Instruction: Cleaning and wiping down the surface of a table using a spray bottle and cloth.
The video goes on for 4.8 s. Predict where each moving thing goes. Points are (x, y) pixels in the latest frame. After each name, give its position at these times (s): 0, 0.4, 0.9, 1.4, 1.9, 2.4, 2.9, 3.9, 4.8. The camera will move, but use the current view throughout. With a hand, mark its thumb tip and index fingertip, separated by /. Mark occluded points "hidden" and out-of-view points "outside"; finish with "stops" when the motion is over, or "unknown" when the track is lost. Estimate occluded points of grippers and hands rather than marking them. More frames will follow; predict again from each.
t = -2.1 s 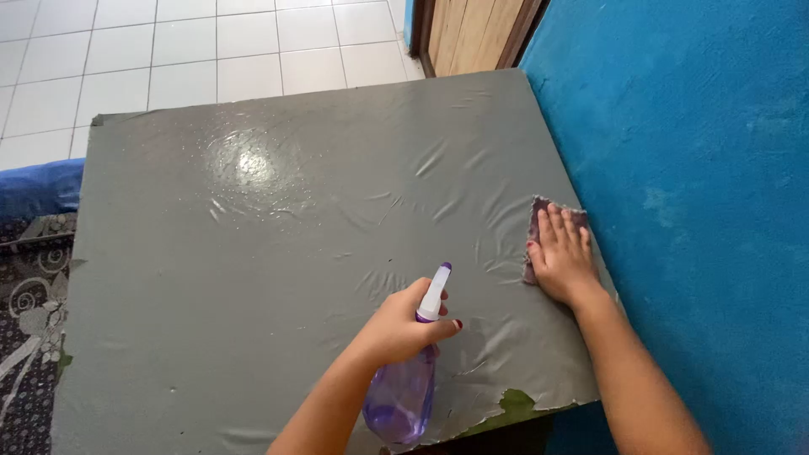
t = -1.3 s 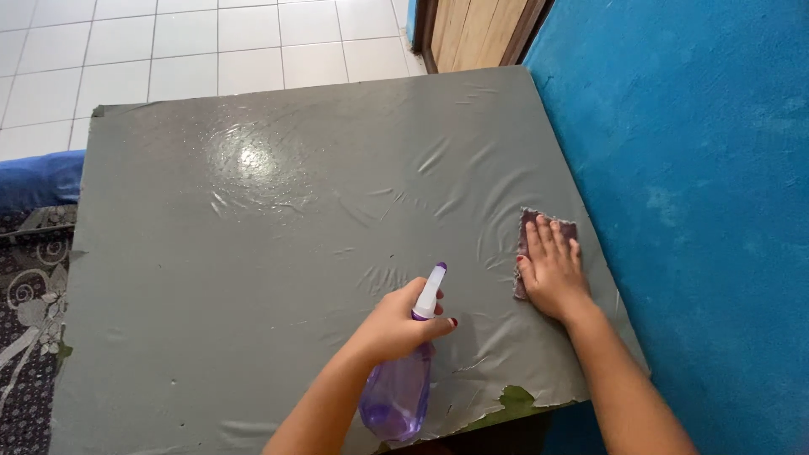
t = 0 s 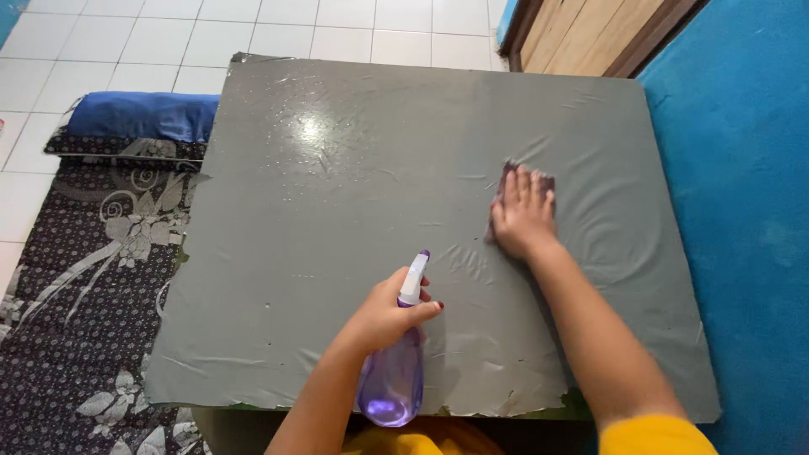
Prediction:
purple spray bottle: (397, 351) (384, 356) (347, 354) (328, 364) (308, 375) (283, 395) (288, 402) (349, 405) (361, 405)
small mauve cleaning cloth: (522, 202) (481, 232) (431, 213) (398, 209) (346, 276) (309, 228) (333, 278) (491, 290) (448, 241)
left hand: (437, 307)/(426, 286) (423, 309)/(414, 288) (374, 301)/(368, 283) (351, 308)/(345, 290) (324, 317)/(318, 297) (296, 337)/(293, 312) (309, 345)/(305, 316) (391, 355)/(381, 338) (405, 361)/(399, 333)
right hand: (497, 204)/(517, 172) (459, 244)/(465, 203) (411, 223)/(417, 186) (376, 220)/(374, 183) (342, 294)/(322, 254) (291, 244)/(280, 207) (320, 303)/(303, 265) (469, 300)/(478, 261) (425, 246)/(433, 210)

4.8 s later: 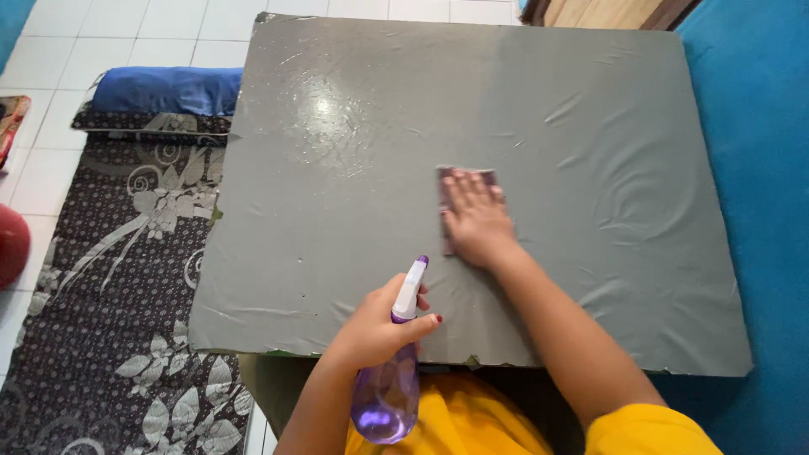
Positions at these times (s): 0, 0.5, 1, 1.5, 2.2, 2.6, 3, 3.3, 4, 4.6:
purple spray bottle: (393, 363) (436, 356) (457, 359) (460, 363) (501, 349) (509, 362) (501, 355) (502, 354) (486, 356) (443, 367)
small mauve cleaning cloth: (469, 209) (582, 250) (511, 308) (515, 224) (642, 295) (529, 281) (588, 228) (660, 248) (645, 315) (572, 236)
left hand: (435, 320)/(426, 295) (486, 320)/(475, 300) (509, 331)/(494, 306) (522, 336)/(505, 307) (564, 326)/(544, 307) (575, 342)/(565, 303) (566, 336)/(544, 310) (568, 336)/(546, 314) (545, 337)/(531, 315) (498, 340)/(487, 317)
right hand: (446, 214)/(453, 177) (554, 253)/(576, 218) (494, 327)/(490, 282) (493, 228)/(501, 192) (613, 289)/(640, 256) (513, 305)/(507, 259) (564, 227)/(577, 192) (632, 241)/(656, 210) (615, 312)/(633, 274) (547, 241)/(559, 204)

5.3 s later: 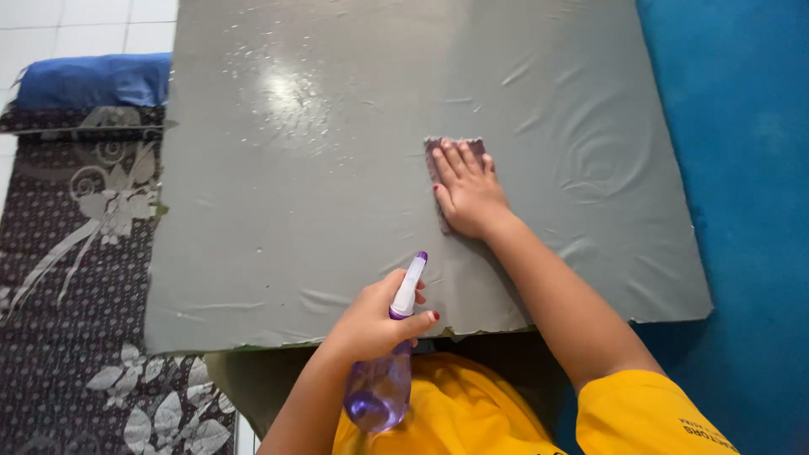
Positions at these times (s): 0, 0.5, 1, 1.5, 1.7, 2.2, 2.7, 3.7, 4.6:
purple spray bottle: (386, 356) (352, 366) (322, 381) (292, 399) (290, 406) (273, 414) (272, 418) (286, 405) (354, 378)
small mauve cleaning cloth: (458, 181) (416, 275) (378, 188) (363, 272) (354, 213) (269, 254) (346, 269) (300, 274) (503, 235)
left hand: (433, 317)/(423, 294) (391, 322)/(382, 299) (353, 332)/(346, 307) (317, 346)/(307, 325) (311, 350)/(300, 332) (290, 359)/(276, 333) (293, 366)/(280, 338) (312, 356)/(302, 328) (391, 331)/(383, 310)
right hand: (439, 188)/(440, 149) (411, 299)/(391, 256) (361, 201)/(352, 160) (361, 297)/(333, 256) (343, 232)/(323, 190) (261, 274)/(236, 235) (346, 294)/(312, 261) (299, 312)/(269, 276) (480, 243)/(491, 204)

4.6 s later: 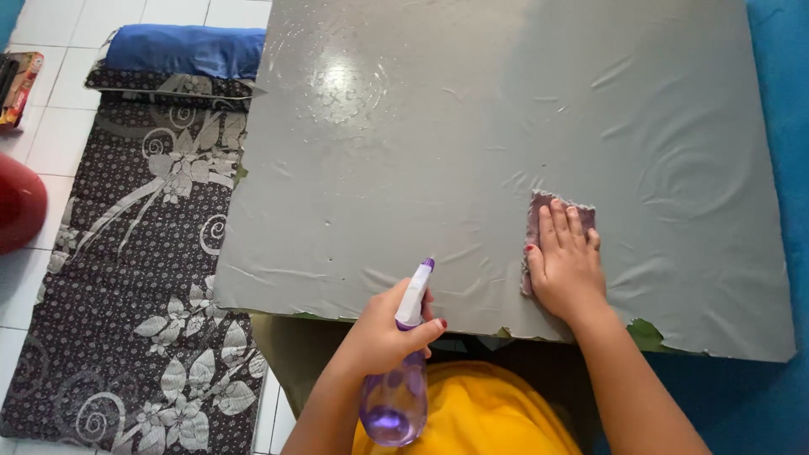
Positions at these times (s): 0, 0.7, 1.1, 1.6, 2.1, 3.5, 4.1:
purple spray bottle: (398, 365) (436, 370) (465, 367) (493, 366) (521, 350) (561, 337) (533, 339)
small mauve cleaning cloth: (557, 243) (447, 231) (567, 215) (575, 296) (634, 235) (693, 190) (638, 213)
left hand: (440, 324)/(432, 302) (488, 339)/(476, 310) (518, 340)/(503, 311) (552, 347)/(533, 318) (586, 338)/(571, 308) (634, 327)/(604, 291) (596, 320)/(567, 293)
right hand: (532, 248)/(548, 209) (433, 252)/(420, 212) (543, 218)/(553, 178) (554, 311)/(554, 264) (606, 235)/(622, 195) (669, 181)/(692, 151) (613, 211)/(627, 174)

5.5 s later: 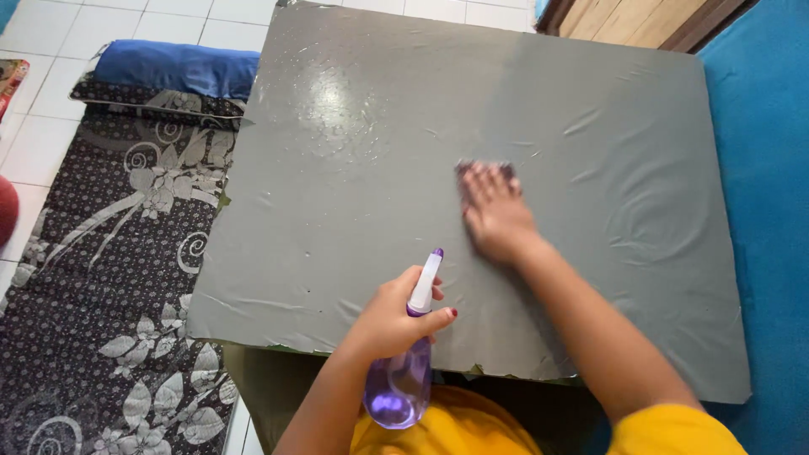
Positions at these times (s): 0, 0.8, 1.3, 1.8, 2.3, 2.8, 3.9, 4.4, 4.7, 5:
purple spray bottle: (406, 351) (366, 365) (344, 353) (328, 366) (322, 373) (333, 369) (399, 347) (398, 352) (406, 351) (431, 347)
small mauve cleaning cloth: (489, 202) (424, 178) (401, 290) (380, 180) (306, 262) (372, 169) (445, 268) (487, 187) (555, 183) (621, 217)
left hand: (451, 313)/(439, 287) (404, 321)/(392, 292) (373, 303)/(363, 284) (347, 314)/(337, 289) (345, 321)/(323, 272) (362, 323)/(348, 297) (441, 309)/(429, 285) (444, 316)/(430, 290) (452, 316)/(437, 289) (483, 315)/(468, 287)
right hand: (468, 210)/(473, 172) (404, 188)/(404, 152) (395, 317)/(371, 274) (358, 188)/(358, 151) (305, 289)/(270, 263) (345, 175)/(350, 139) (425, 276)/(432, 233) (463, 182)/(475, 151) (531, 177)/(551, 150) (600, 206)/(627, 184)

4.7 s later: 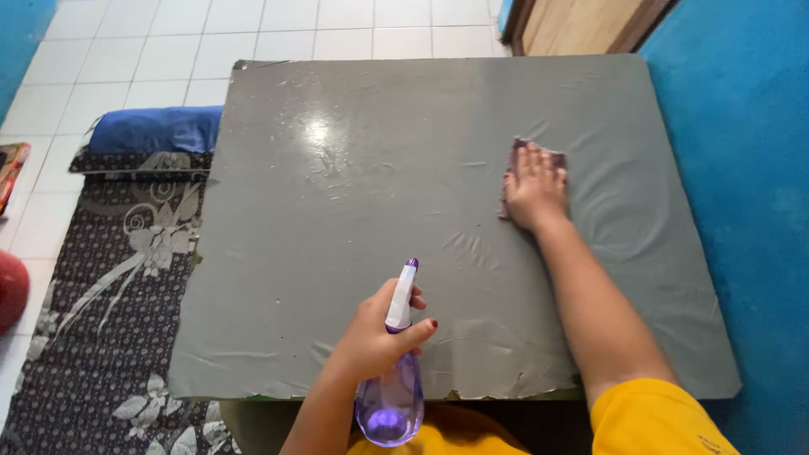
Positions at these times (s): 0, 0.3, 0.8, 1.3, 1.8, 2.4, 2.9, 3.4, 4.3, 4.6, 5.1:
purple spray bottle: (392, 365) (415, 358) (483, 324) (498, 330) (466, 319) (436, 322) (416, 316) (396, 325) (367, 338) (354, 340) (348, 343)
small mauve cleaning cloth: (533, 179) (604, 204) (585, 293) (550, 213) (632, 226) (598, 164) (519, 190) (466, 155) (410, 174) (386, 164) (299, 221)
left hand: (431, 325)/(418, 300) (461, 320)/(448, 294) (541, 296)/(522, 277) (563, 304)/(533, 285) (523, 287)/(501, 273) (488, 286)/(467, 270) (460, 273)/(444, 254) (434, 280)/(419, 260) (396, 287)/(383, 268) (382, 289)/(368, 270) (377, 290)/(361, 273)
right hand: (508, 177)/(525, 148) (580, 196)/(605, 170) (561, 289)/(576, 254) (526, 215)/(536, 180) (607, 216)/(628, 189) (574, 157)/(592, 133) (498, 191)/(507, 159) (444, 159)/(447, 127) (390, 185)/(386, 151) (366, 170)/(368, 136) (292, 244)/(266, 215)

